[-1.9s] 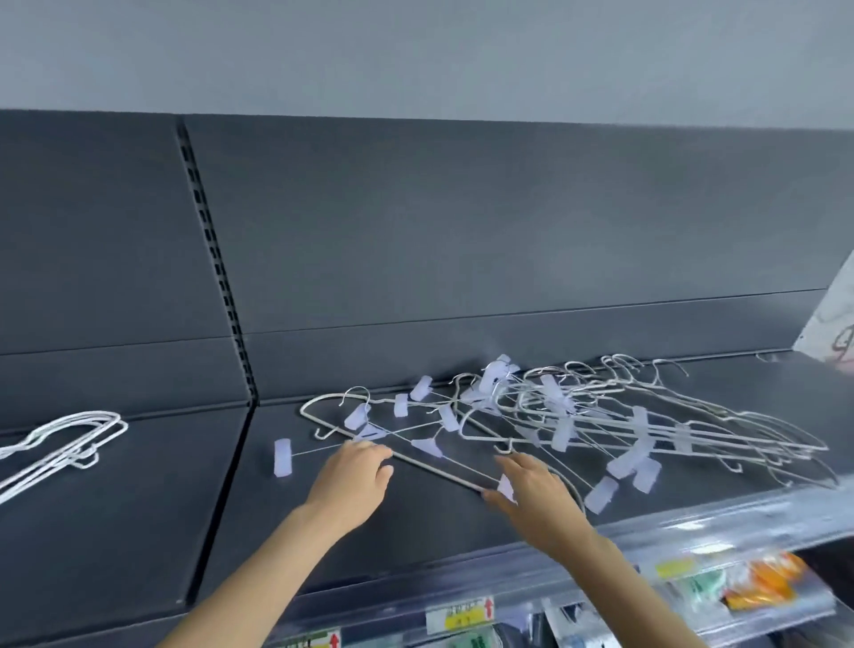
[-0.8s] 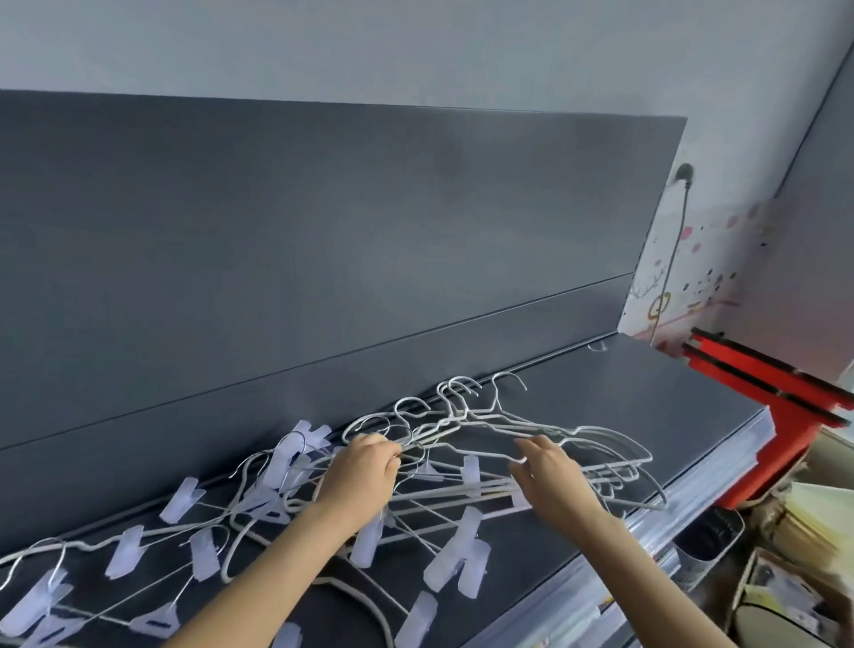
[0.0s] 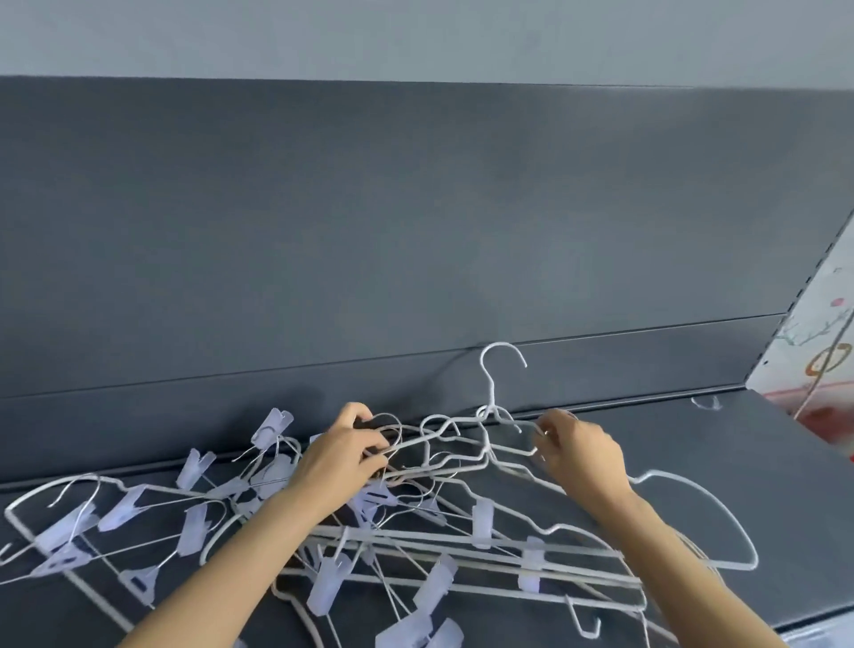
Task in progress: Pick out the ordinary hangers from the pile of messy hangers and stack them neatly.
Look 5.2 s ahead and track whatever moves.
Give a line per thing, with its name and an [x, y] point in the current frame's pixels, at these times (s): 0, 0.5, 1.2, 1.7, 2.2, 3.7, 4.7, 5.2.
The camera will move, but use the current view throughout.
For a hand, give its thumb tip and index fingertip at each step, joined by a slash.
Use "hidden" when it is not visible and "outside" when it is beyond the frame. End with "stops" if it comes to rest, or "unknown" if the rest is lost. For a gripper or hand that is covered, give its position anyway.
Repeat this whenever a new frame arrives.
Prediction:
white wire hanger: [514, 478] [501, 501] [542, 475] [518, 490] [480, 480] [487, 464] [469, 449] [469, 471]
left hand: [388, 451]/[388, 447] [355, 473]/[363, 464] [339, 442]/[348, 415] [297, 458]/[296, 437] [262, 468]/[267, 487] [194, 482]/[190, 489] [268, 418]/[272, 408] [245, 422]/[244, 410]
right hand: [540, 426]/[541, 426] [532, 460]/[538, 481] [565, 417]/[567, 434] [549, 434]/[550, 448] [505, 419]/[518, 441] [511, 405]/[515, 422] [496, 399]/[505, 432] [501, 412]/[500, 431]

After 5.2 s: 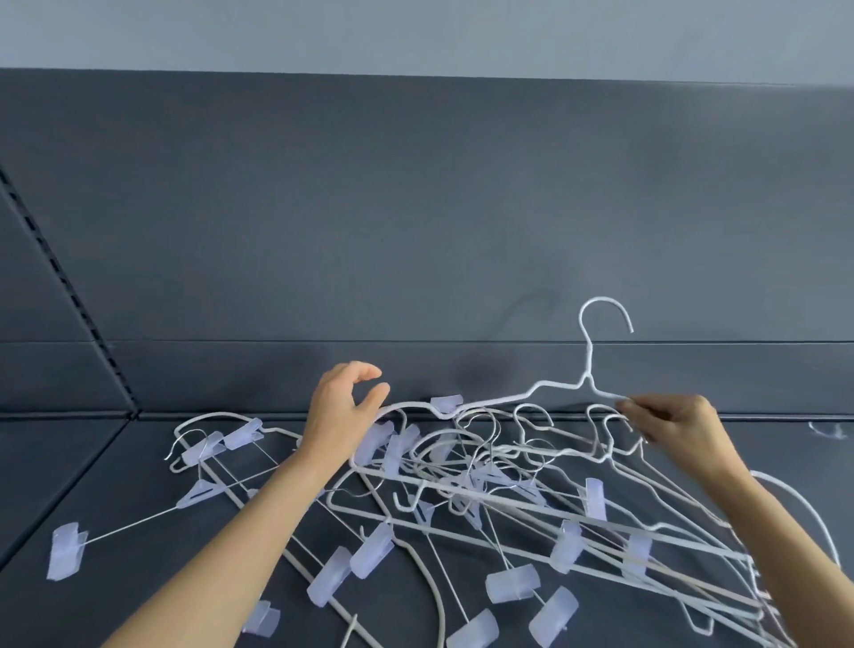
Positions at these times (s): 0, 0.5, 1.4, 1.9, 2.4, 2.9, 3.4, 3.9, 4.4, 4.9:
white wire hanger: [580, 457] [703, 465] [599, 502] [608, 479] [618, 445] [609, 436] [597, 438] [622, 431] [619, 447] [622, 426]
metal hanger with translucent clips: hidden hidden [383, 472] [395, 457] [399, 444] [387, 469] [374, 472] [387, 482] [389, 480] [382, 501]
left hand: [382, 382]/[380, 372] [493, 445]/[482, 440] [397, 427]/[404, 425] [409, 416]/[421, 404] [415, 405]/[430, 393] [405, 425]/[415, 424] [388, 428]/[400, 429] [403, 443]/[395, 437] [406, 429]/[396, 428] [401, 431]/[384, 414]
right hand: [621, 404]/[620, 422] [758, 431]/[761, 462] [629, 470]/[645, 492] [644, 445]/[642, 447] [656, 403]/[655, 410] [643, 386]/[642, 400] [644, 387]/[649, 403] [663, 376]/[663, 397] [658, 399]/[680, 433] [661, 385]/[677, 416]

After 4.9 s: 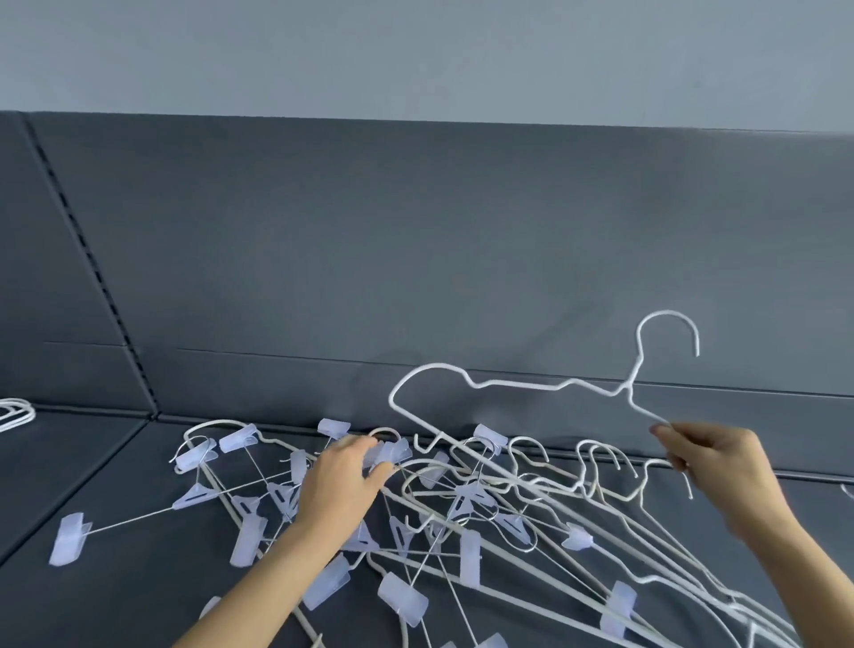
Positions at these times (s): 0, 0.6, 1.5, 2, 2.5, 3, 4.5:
white wire hanger: [614, 468] [321, 468] outside outside outside hidden hidden
white wire hanger: [587, 550] [587, 550] [587, 550] [587, 550] [587, 550] [587, 550] [632, 527]
metal hanger with translucent clips: [363, 521] hidden hidden hidden hidden [351, 534] [434, 440]
left hand: [388, 453]/[374, 434] [227, 524]/[214, 398] outside outside [54, 465]/[76, 426] [344, 499]/[347, 464] [428, 440]/[430, 416]
right hand: [654, 428]/[669, 462] [367, 408]/[385, 434] outside outside [162, 494]/[198, 448] [471, 542]/[487, 498] [654, 468]/[659, 491]

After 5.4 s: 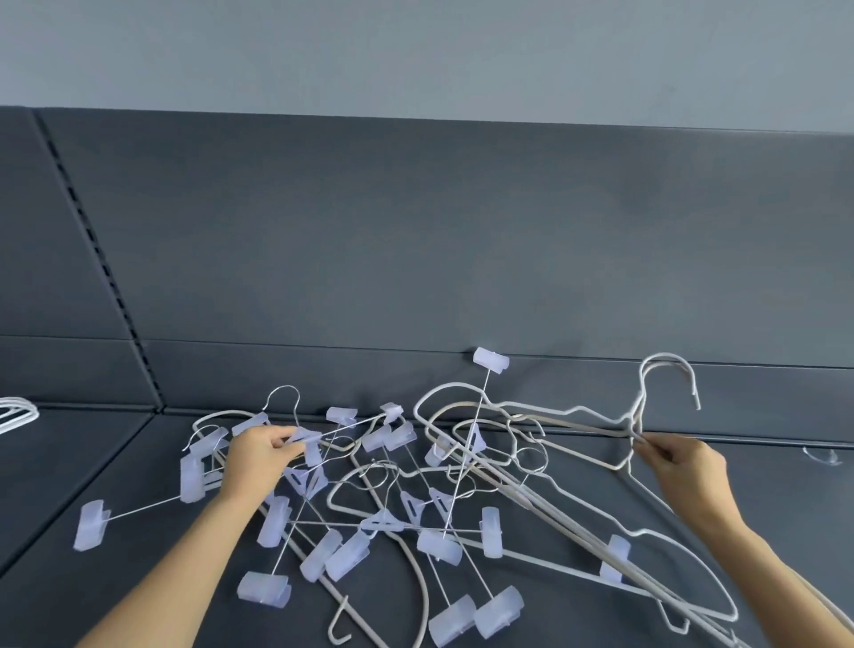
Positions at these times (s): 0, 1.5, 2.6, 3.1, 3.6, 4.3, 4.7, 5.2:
white wire hanger: [607, 492] [616, 467] [552, 464] [336, 466] outside outside outside outside
metal hanger with translucent clips: [294, 441] [306, 470] stops
metal hanger with translucent clips: [467, 448] [439, 450] [402, 496] hidden hidden hidden hidden hidden
left hand: [299, 446]/[300, 430] [413, 465]/[418, 482] [424, 517]/[398, 394] [208, 549]/[187, 422] outside outside outside [166, 466]/[179, 433]
right hand: [638, 444]/[640, 459] [644, 416]/[649, 442] [577, 416]/[569, 429] [368, 416]/[360, 406] [24, 435]/[33, 413] outside [27, 454]/[52, 431] [282, 478]/[312, 442]

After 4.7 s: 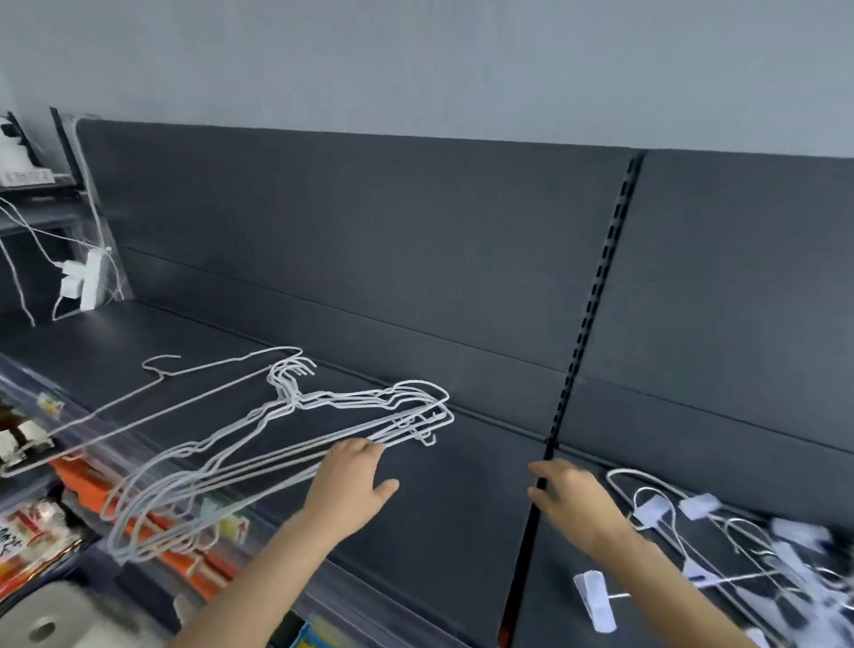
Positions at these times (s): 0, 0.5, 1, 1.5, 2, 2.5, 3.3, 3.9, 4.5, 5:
left hand: [398, 470]/[383, 433] [725, 564]/[697, 515] outside outside outside outside outside outside outside outside
right hand: [529, 479]/[528, 457] outside outside outside outside outside outside outside outside outside

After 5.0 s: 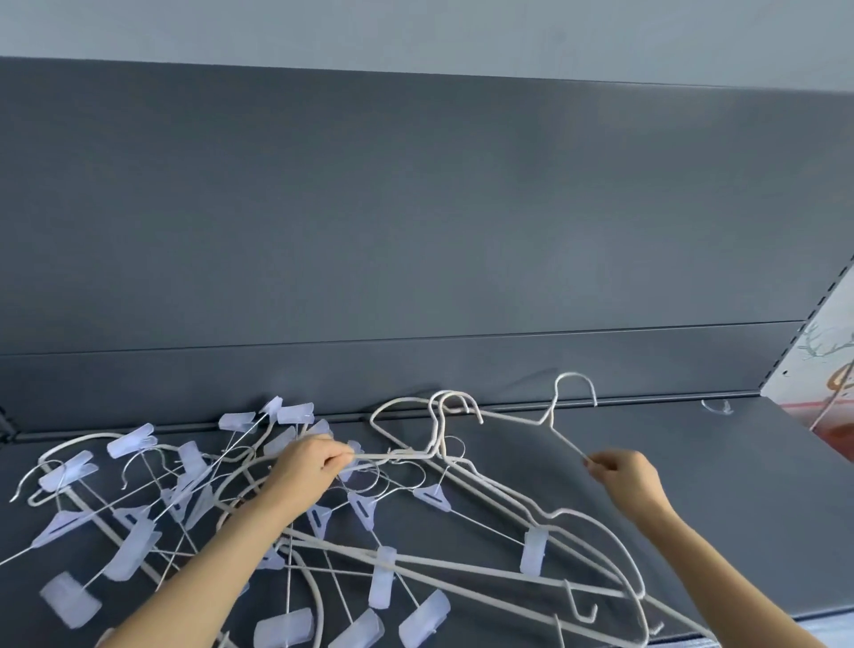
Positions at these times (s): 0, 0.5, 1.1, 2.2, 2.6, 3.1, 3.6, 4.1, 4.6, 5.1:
beige hanger: [434, 514] [434, 520] [443, 525] [443, 525] [434, 528] [445, 518] [445, 508] [30, 580] outside outside
beige hanger: [544, 484] [616, 461] [634, 465] [670, 438] [597, 413] [513, 515] [458, 492] [215, 496] outside outside
metal hanger with translucent clips: [436, 502] [436, 502] [436, 502] [488, 493] [487, 496] [487, 496] [487, 496] hidden hidden hidden
left hand: [346, 452]/[354, 460] [341, 454]/[350, 457] [405, 439]/[412, 449] [492, 460]/[488, 475] [376, 463]/[369, 472] [377, 442]/[379, 444] [357, 428]/[362, 434] [21, 483]/[1, 483] outside unknown
right hand: [588, 466]/[585, 475] [682, 444]/[675, 436] [698, 454]/[688, 445] [743, 425]/[735, 414] [664, 399]/[650, 393] [595, 476]/[582, 478] [534, 455]/[514, 457] [279, 428]/[267, 425] outside outside

